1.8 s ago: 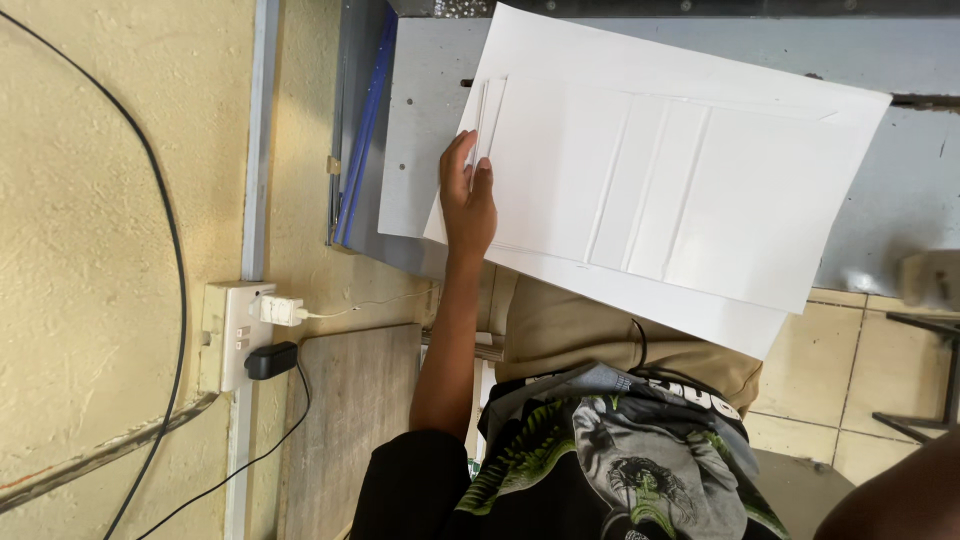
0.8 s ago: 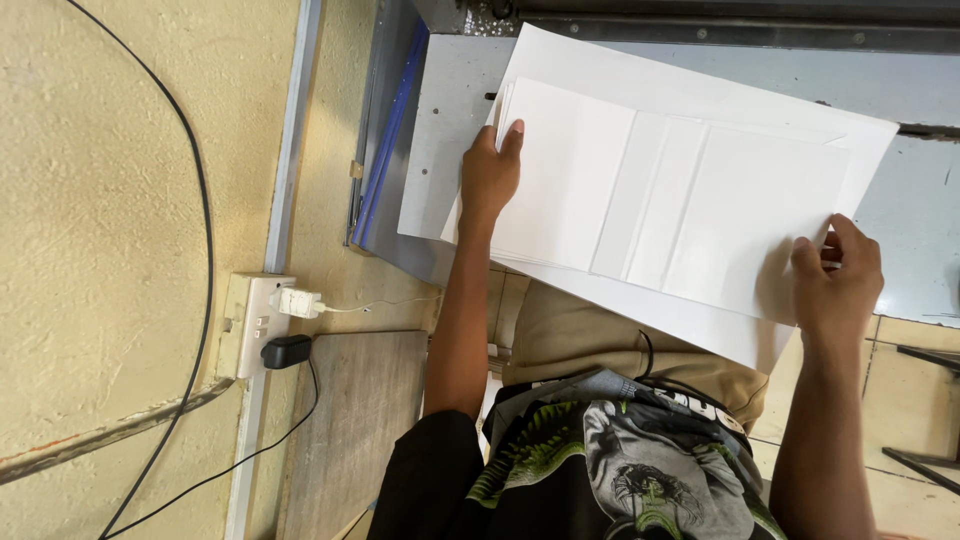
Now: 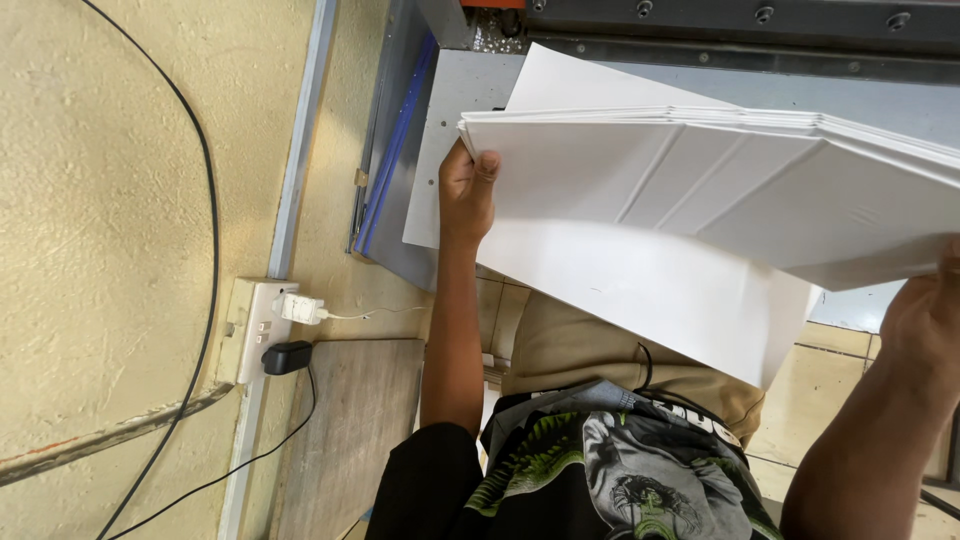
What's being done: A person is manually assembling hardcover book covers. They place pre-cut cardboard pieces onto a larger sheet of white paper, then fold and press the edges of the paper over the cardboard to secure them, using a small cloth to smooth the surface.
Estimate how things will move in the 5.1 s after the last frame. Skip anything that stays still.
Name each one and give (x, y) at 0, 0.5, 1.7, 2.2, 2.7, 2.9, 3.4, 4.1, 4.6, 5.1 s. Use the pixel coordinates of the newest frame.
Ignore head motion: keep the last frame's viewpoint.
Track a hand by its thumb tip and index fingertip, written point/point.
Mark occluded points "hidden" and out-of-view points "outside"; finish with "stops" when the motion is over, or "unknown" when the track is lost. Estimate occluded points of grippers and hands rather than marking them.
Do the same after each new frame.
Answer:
stack of white book covers: (705, 172) (711, 180) (724, 209) (726, 197) (733, 202) (732, 206) (735, 205) (733, 207) (725, 208) (721, 222)
left hand: (492, 157)/(505, 148) (514, 147)/(523, 144) (687, 198)/(632, 192) (690, 196)/(639, 175) (695, 196)/(638, 181) (697, 195)/(638, 184) (699, 202)/(640, 189) (695, 210)/(637, 200) (649, 206)/(618, 174) (528, 214)/(484, 174)

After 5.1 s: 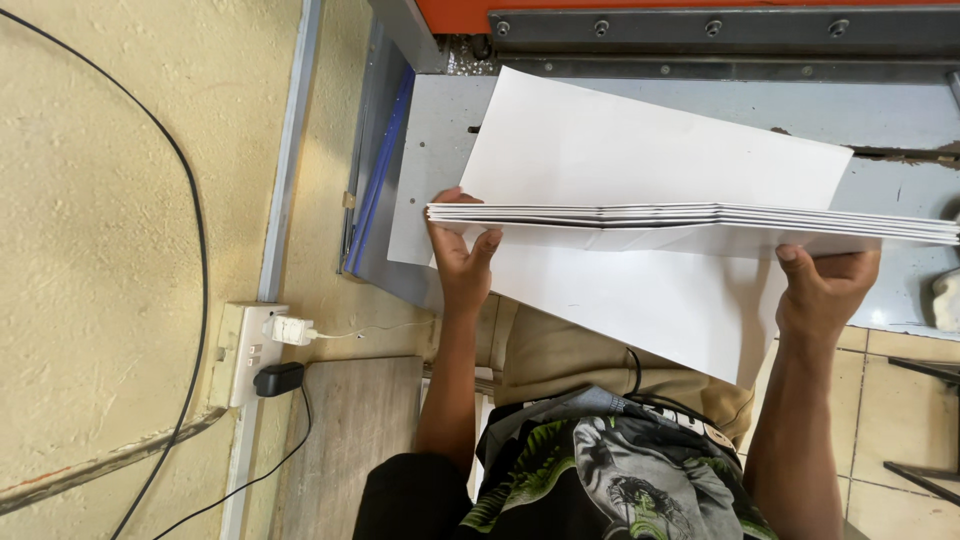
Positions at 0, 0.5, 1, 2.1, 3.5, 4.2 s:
stack of white book covers: (682, 225) (664, 219) (664, 218) (638, 222) (628, 205) (628, 205)
small white cloth: (948, 293) (948, 293) (948, 293) (948, 293) (645, 222) (618, 204)
left hand: (497, 228)/(453, 193) (496, 229)/(464, 198) (494, 225)/(465, 198) (522, 153)/(493, 169) (510, 146)/(494, 159) (510, 147)/(494, 160)
right hand: (780, 241)/(835, 218) (777, 238)/(833, 206) (775, 236)/(816, 224) (773, 233)/(829, 256) (623, 264)/(612, 256) (591, 256)/(586, 247)

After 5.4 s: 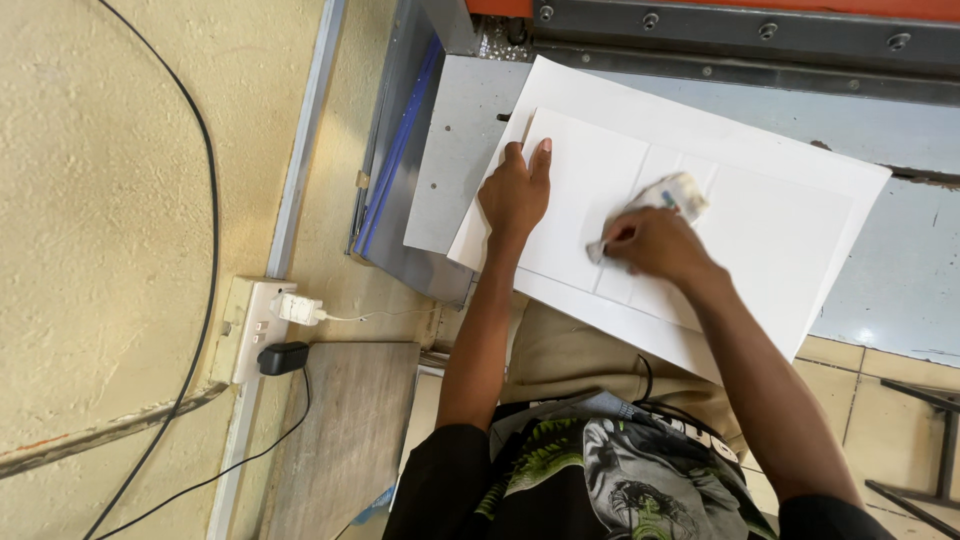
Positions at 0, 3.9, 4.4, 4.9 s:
small white cloth: (663, 202) outside stops
left hand: (548, 144)/(525, 154) (727, 454)/(735, 375) outside (650, 321)/(641, 310)

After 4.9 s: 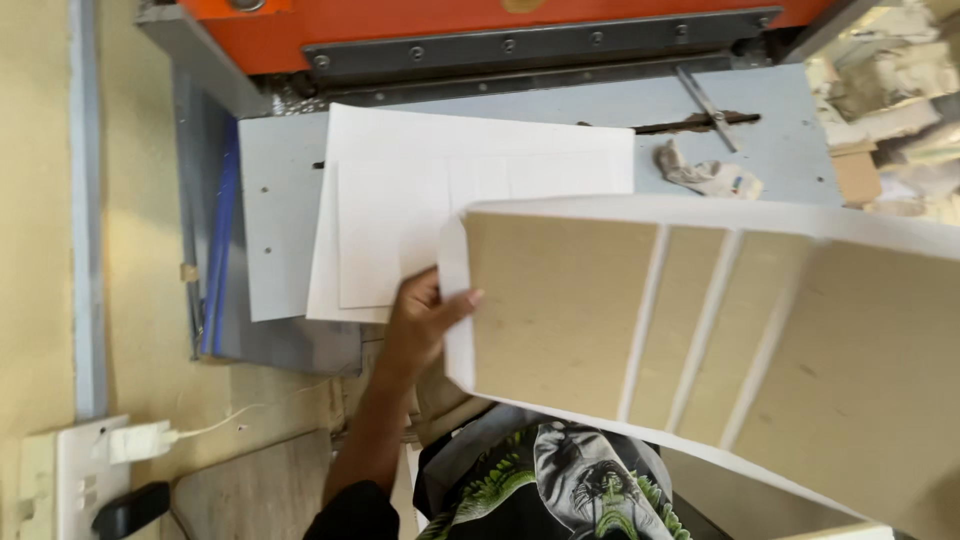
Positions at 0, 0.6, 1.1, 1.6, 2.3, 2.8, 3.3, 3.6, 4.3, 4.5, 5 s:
white cover sheet with brown cardboard panels: (705, 337) (466, 225) (466, 234) (460, 256) (461, 253) (460, 254) (465, 254) stops
left hand: (490, 297)/(481, 291) (325, 207)/(320, 188) (333, 164)/(328, 141) (334, 200)/(339, 185) (355, 180)/(352, 165) (402, 197)/(399, 175) (501, 201)/(495, 180) (500, 198)/(508, 169) (503, 190)/(499, 171) (503, 194)/(498, 172) (505, 195)/(495, 179)

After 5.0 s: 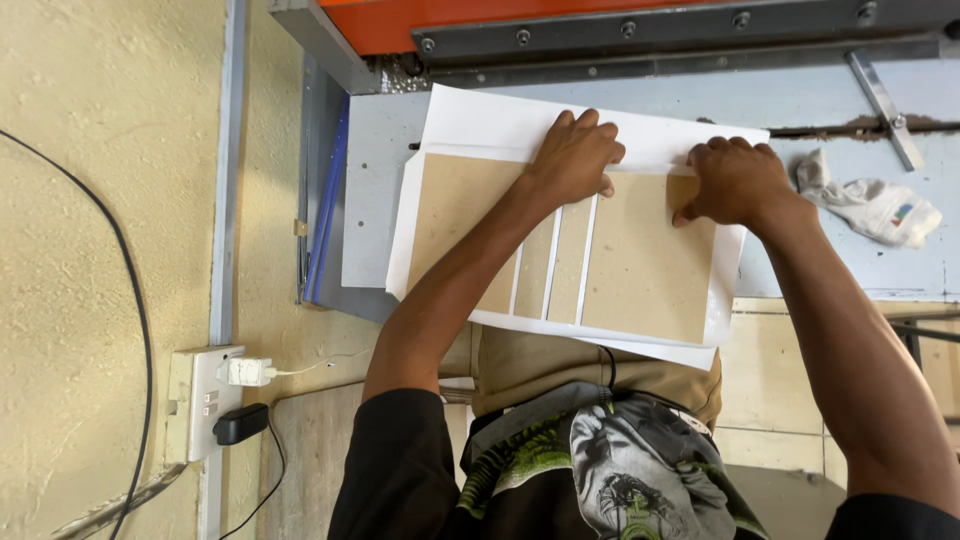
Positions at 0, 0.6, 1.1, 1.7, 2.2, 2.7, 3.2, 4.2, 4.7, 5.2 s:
small white cloth: (870, 204) (870, 204) (870, 204) (870, 204) (870, 204) (870, 204) (730, 150) (745, 162) (762, 169) (705, 152)
left hand: (609, 194)/(601, 175) (606, 199)/(599, 164) (570, 195)/(550, 159) (566, 201)/(562, 166) (591, 216)/(569, 167) (665, 223)/(672, 183) (657, 224)/(655, 206) (635, 224)/(615, 175) (608, 214)/(601, 205) (583, 211)/(591, 212)
right hand: (675, 225)/(696, 168) (684, 231)/(691, 193) (673, 245)/(698, 193) (672, 249)/(698, 184) (682, 249)/(688, 196) (749, 206)/(769, 204) (659, 184)/(652, 182) (665, 194)/(654, 192) (692, 201)/(677, 208) (633, 189)/(633, 196)

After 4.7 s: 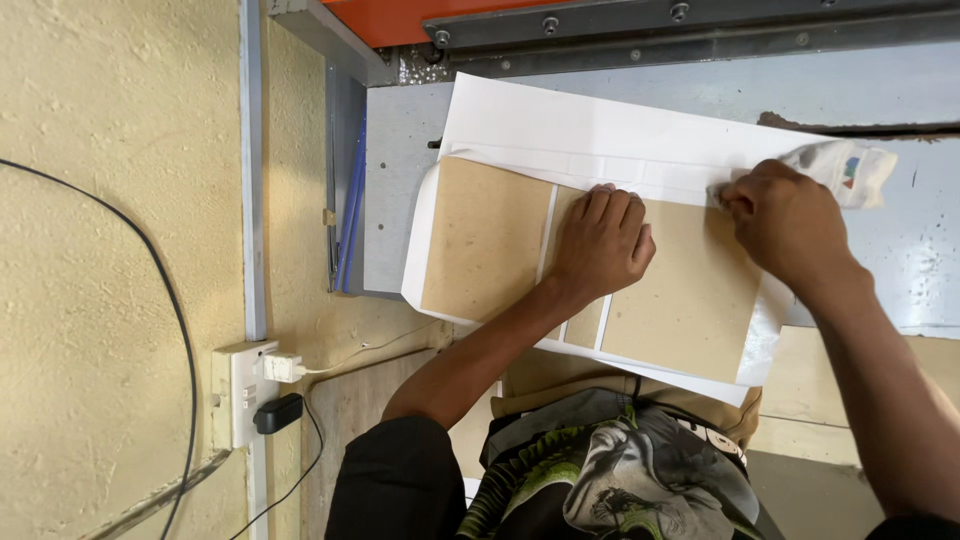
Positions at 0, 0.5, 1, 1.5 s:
small white cloth: (834, 172) (758, 156) (835, 193) (691, 176)
left hand: (639, 226)/(632, 217) (610, 223)/(619, 226) (610, 223)/(589, 180) (592, 218)/(573, 181)
right hand: (743, 205)/(725, 211) (673, 190)/(672, 196) (729, 201)/(719, 202) (632, 205)/(629, 194)

